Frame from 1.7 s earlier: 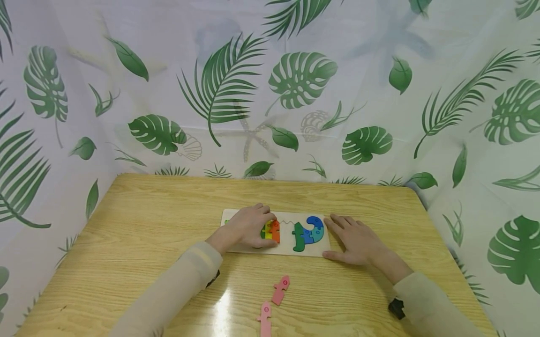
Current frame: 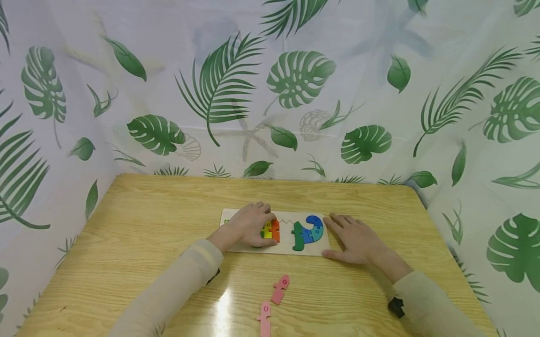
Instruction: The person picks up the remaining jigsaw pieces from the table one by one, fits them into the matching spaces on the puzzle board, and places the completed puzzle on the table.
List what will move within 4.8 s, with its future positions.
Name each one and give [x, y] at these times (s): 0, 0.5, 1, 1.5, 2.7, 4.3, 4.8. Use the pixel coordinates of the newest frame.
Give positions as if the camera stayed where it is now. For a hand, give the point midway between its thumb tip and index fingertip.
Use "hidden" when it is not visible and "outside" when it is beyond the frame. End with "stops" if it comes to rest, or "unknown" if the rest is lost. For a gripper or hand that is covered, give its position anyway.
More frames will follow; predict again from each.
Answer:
left hand: [284, 225] [284, 225] [284, 225] [284, 226] [283, 225] [278, 252] [276, 262]

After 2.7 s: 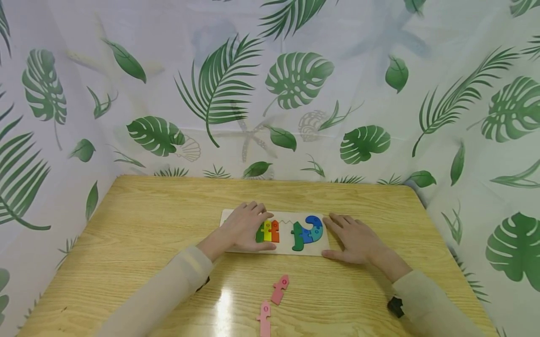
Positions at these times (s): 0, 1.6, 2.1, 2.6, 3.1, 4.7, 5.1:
left hand: [283, 225] [278, 253] [276, 262] [277, 273] [277, 283] [278, 305] [278, 304]

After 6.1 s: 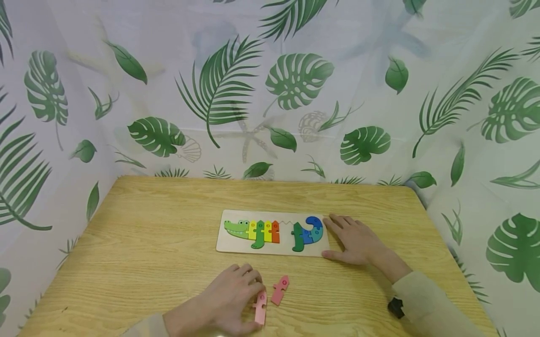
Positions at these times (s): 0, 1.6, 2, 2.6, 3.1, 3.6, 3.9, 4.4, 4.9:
light pink puzzle piece: [261, 308] [267, 270] [272, 264] [275, 253] [278, 247] [279, 241] [280, 239] [281, 235] [280, 231]
left hand: [273, 297] [277, 260] [281, 255] [284, 246] [286, 239] [287, 234] [289, 232] [289, 229] [289, 224]

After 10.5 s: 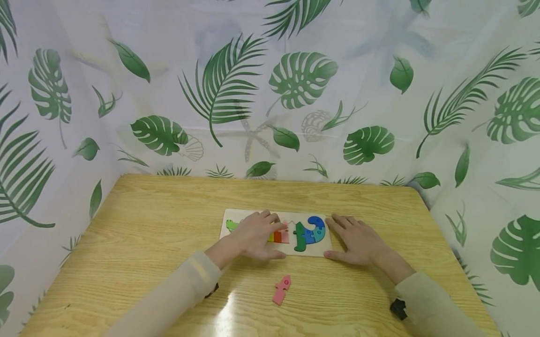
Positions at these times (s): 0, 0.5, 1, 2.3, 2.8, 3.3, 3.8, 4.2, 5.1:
left hand: [294, 234] [293, 243] [292, 252] [295, 274] [294, 279] [293, 279] [293, 279] [292, 280] [294, 274]

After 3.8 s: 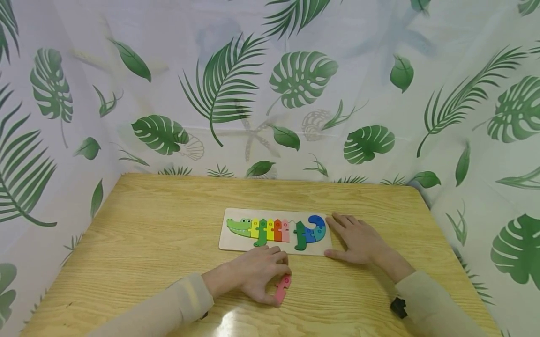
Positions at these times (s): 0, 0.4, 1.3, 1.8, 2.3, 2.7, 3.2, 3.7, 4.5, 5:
dark pink puzzle piece: [284, 289] [283, 288] [285, 283] [286, 275] [289, 269] [291, 261] [294, 251] [294, 244] [293, 235] [293, 233]
left hand: [293, 278] [293, 279] [294, 273] [296, 264] [299, 257] [301, 251] [302, 243] [303, 236] [301, 229] [301, 225]

